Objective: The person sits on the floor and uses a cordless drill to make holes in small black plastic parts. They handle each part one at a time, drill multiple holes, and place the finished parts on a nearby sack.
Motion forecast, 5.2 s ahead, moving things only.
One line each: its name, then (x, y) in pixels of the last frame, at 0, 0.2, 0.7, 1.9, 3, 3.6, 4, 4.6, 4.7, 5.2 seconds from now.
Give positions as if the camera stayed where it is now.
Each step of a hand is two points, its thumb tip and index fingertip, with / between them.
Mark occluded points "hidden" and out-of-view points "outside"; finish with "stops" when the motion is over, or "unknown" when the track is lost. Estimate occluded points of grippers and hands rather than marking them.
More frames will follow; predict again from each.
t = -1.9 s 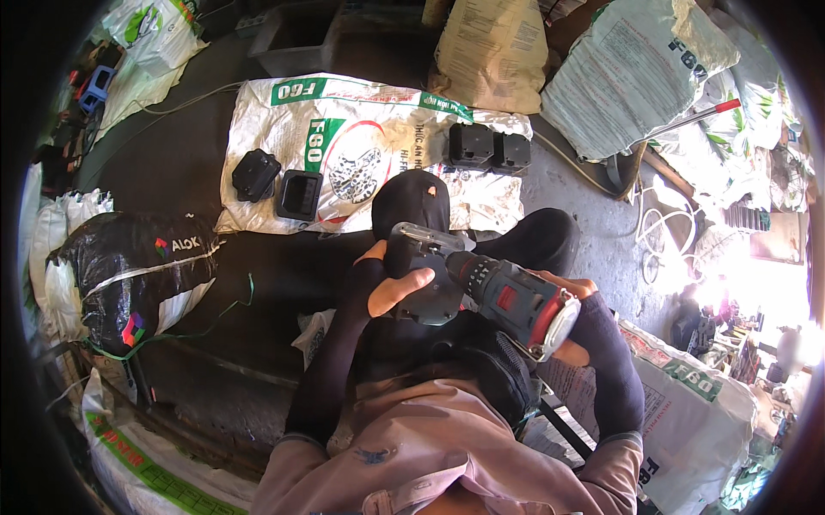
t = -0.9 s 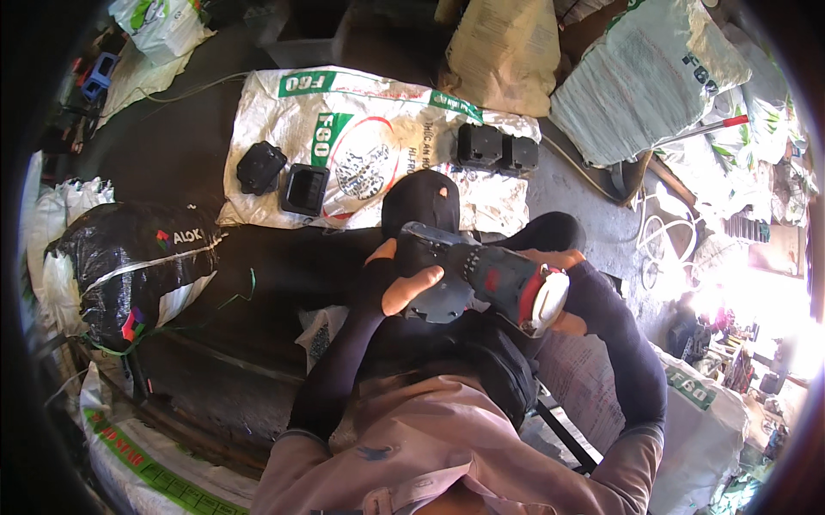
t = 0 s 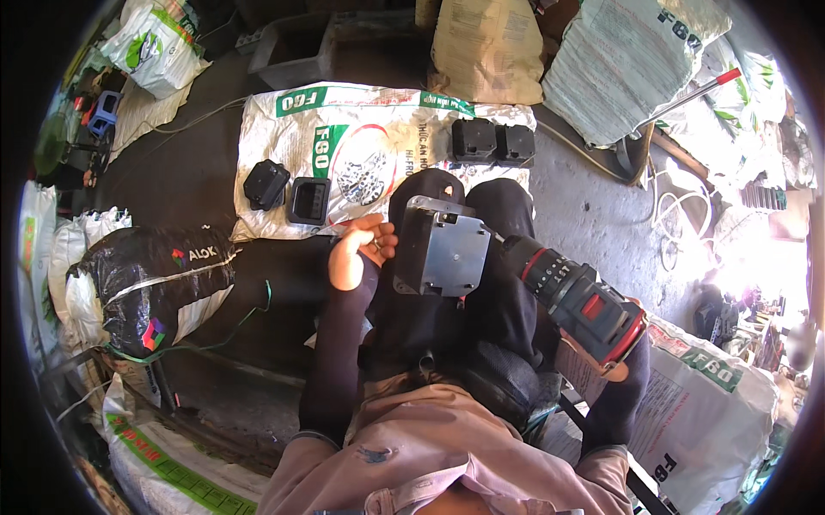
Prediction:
grey and red cordless drill: (580, 304) (551, 315) (522, 306) (509, 316) (494, 333) (482, 334) (505, 346) (506, 329) stops
black plastic housing with metal plate: (441, 248) (441, 248) (441, 248) (441, 248) (439, 237) (444, 238) (444, 226) (452, 221) stops
small metal screw: (379, 242) (388, 241) (411, 245) (409, 251) hidden hidden hidden hidden hidden hidden
left hand: (373, 229)/(384, 219) (373, 245)/(385, 214) (393, 233)/(400, 221) (394, 223)/(398, 219) (432, 259)/(410, 262) (434, 257)/(413, 261) (409, 227)/(402, 230) (396, 241)/(395, 217) (399, 238)/(397, 216) (399, 233)/(396, 217)
right hand: (567, 336)/(570, 292) (544, 339)/(544, 290) (521, 343)/(520, 293) (511, 346)/(507, 290) (517, 371)/(500, 296) (500, 360)/(487, 297) (528, 367)/(511, 303) (509, 350)/(503, 298) stops

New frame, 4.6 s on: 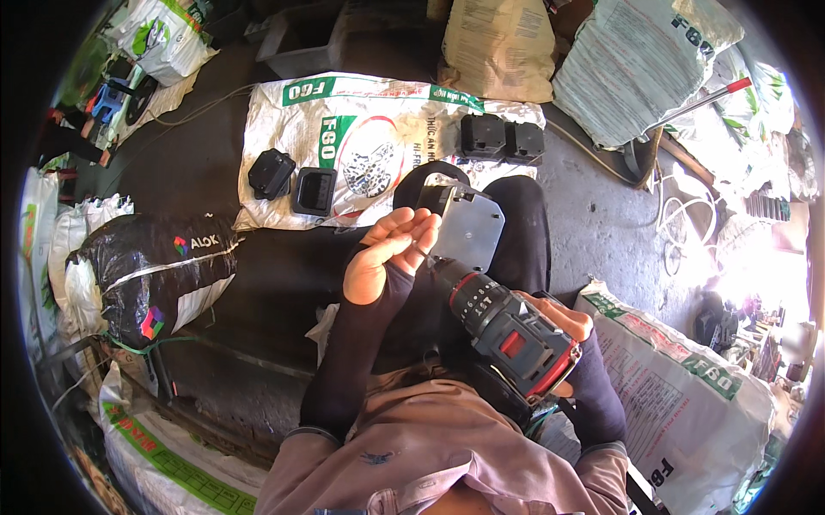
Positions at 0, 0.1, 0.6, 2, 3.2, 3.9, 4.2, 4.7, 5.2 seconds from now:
grey and red cordless drill: (513, 335) (515, 332) (512, 332) (527, 328) (572, 308) (481, 247) (468, 252) (512, 251) (534, 277)
black plastic housing with metal plate: (462, 223) (462, 223) (462, 223) (457, 226) (447, 225) (426, 228) stops
left hand: (405, 241)/(404, 217) (407, 238)/(407, 216) (407, 233)/(405, 216) (446, 243)/(425, 218) (448, 223)/(419, 202) (350, 336)/(346, 340) (357, 336)/(351, 337) (328, 322)/(325, 319) (392, 211)/(412, 219)
right hand: (516, 356)/(512, 303) (514, 351)/(512, 299) (513, 357)/(514, 299) (539, 359)/(535, 295) (563, 330)/(556, 273) (492, 266)/(503, 214) (482, 272)/(496, 220) (522, 276)/(526, 224) (522, 306)/(527, 271)

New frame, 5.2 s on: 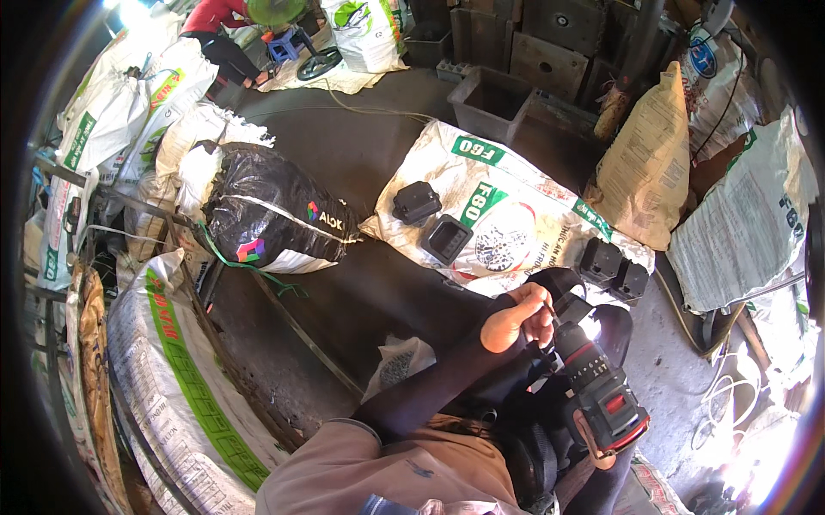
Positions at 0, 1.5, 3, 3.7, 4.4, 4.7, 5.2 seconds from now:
grey and red cordless drill: (599, 390) (604, 416) (622, 414) (654, 383) (650, 366) (598, 298) (417, 279)
black plastic housing with metal plate: (570, 315) (556, 325) (503, 276) (445, 240) (448, 234) stops
left hand: (534, 291)/(544, 304) (545, 341)/(542, 305) (482, 263)/(489, 253) (439, 244)/(452, 266) (475, 260)/(473, 259) (507, 274)/(528, 269) (434, 296)/(425, 256)
right hand: (579, 410)/(597, 383) (596, 438)/(620, 386) (612, 405)/(627, 376) (623, 397)/(641, 374) (618, 383)/(632, 364) (557, 343)/(583, 302) (461, 329)/(456, 264)

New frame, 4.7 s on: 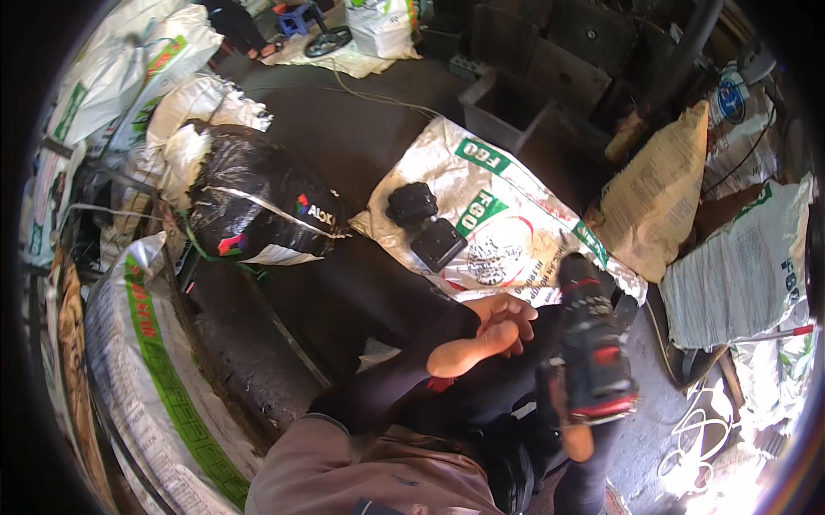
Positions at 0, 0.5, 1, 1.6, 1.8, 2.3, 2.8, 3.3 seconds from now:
grey and red cordless drill: (593, 350) (409, 315) (362, 312) (351, 311) (355, 307) (355, 307) (355, 307) hidden
black plastic housing with metal plate: (438, 243) (438, 243) (438, 243) (438, 243) (438, 243) (435, 246) (467, 233) (445, 144)
left hand: (508, 327)/(528, 314) (426, 334)/(420, 287) (367, 312)/(367, 303) (358, 301)/(348, 297) (377, 287)/(360, 277) (412, 263)/(413, 265) (435, 250)/(430, 257) (423, 156)/(430, 157)
right hand: (545, 390)/(577, 353) (449, 362)/(452, 301) (605, 379)/(631, 361) (609, 383)/(633, 371) (609, 384)/(632, 372) (618, 398)/(639, 388) (624, 402)/(644, 395) (627, 406)/(647, 402)

